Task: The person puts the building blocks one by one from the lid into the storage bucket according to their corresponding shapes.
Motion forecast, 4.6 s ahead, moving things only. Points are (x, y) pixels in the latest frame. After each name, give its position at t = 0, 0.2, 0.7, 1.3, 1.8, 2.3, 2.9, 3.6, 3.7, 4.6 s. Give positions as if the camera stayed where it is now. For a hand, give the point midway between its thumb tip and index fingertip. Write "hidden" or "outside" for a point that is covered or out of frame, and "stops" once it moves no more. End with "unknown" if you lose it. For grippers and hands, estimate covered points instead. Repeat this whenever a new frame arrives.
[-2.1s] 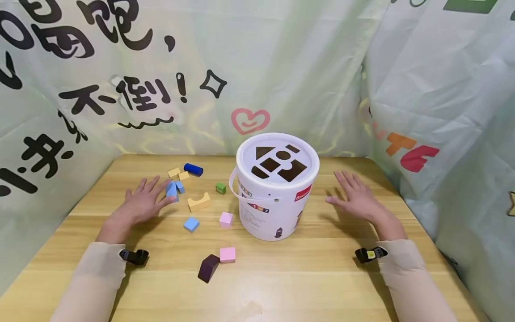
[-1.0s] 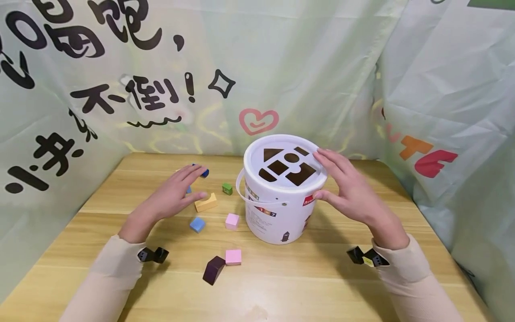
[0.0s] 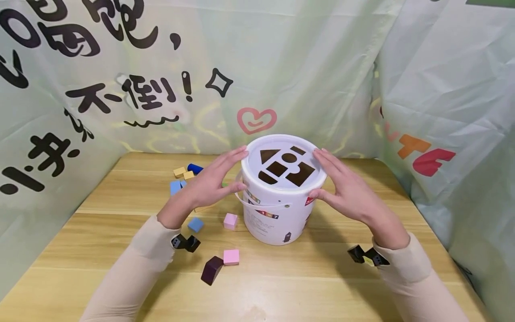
white shape-sorter bucket: (281, 189) (278, 189) (276, 191) (276, 192) (276, 192) (274, 191) (274, 194) (274, 192) (274, 192) (274, 180)
left hand: (251, 169) (248, 175) (248, 193) (246, 197) (225, 198) (224, 212) (239, 246) (237, 260) stops
right hand: (316, 174) (317, 173) (314, 176) (311, 179) (307, 177) (308, 174) (309, 174) (308, 174) (308, 174) (307, 157)

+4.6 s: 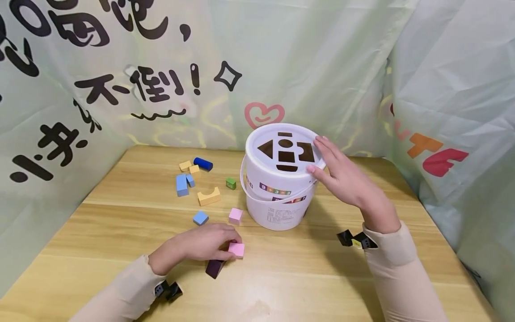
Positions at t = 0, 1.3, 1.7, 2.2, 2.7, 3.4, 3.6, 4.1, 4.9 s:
bright pink square block: (236, 250) (238, 208) (243, 184) (251, 165) (268, 152) (287, 150) (288, 152) (289, 159) hidden
left hand: (243, 253) (244, 211) (248, 188) (259, 168) (276, 154) (294, 147) (295, 151) (294, 156) (293, 163)

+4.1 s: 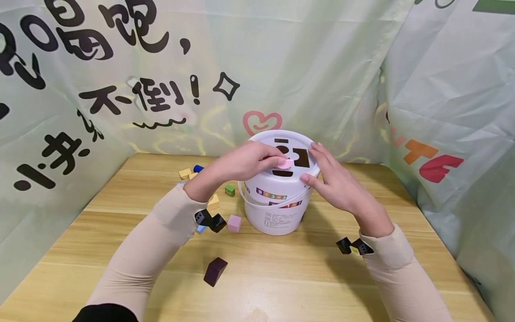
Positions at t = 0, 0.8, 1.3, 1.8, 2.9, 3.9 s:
left hand: (290, 162) (289, 169) (275, 164) (245, 170) (239, 218) (240, 223)

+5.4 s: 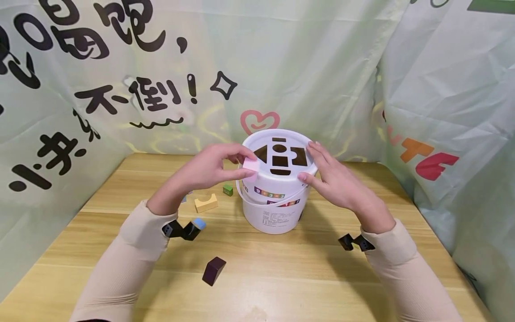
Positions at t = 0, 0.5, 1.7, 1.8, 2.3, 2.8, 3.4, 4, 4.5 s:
light pink cube: (250, 167) (269, 155) hidden hidden hidden hidden hidden hidden hidden
left hand: (258, 169) (276, 153) (289, 156) (288, 155) (271, 163) (247, 192) (234, 239) (230, 279) (221, 281)

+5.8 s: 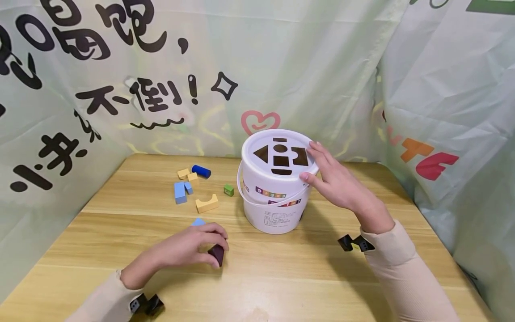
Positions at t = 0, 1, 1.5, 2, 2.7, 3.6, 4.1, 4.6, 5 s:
dark purple triangular block: (216, 255) (236, 174) (250, 151) (260, 147) hidden hidden hidden hidden hidden
left hand: (227, 262) (245, 178) (259, 151) (270, 148) (269, 148) (229, 166) (216, 191) (209, 212) (208, 221)

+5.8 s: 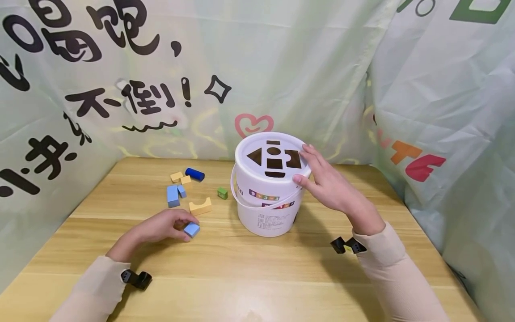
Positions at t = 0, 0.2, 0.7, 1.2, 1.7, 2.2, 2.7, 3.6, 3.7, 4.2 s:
flat light blue square block: (192, 230) (192, 230) (195, 227) (196, 218) (202, 197) (216, 169) (237, 137) (269, 127) (271, 131) (276, 138)
left hand: (197, 234) (197, 233) (200, 229) (201, 219) (206, 199) (221, 170) (243, 136) (275, 125) (277, 127) (282, 135)

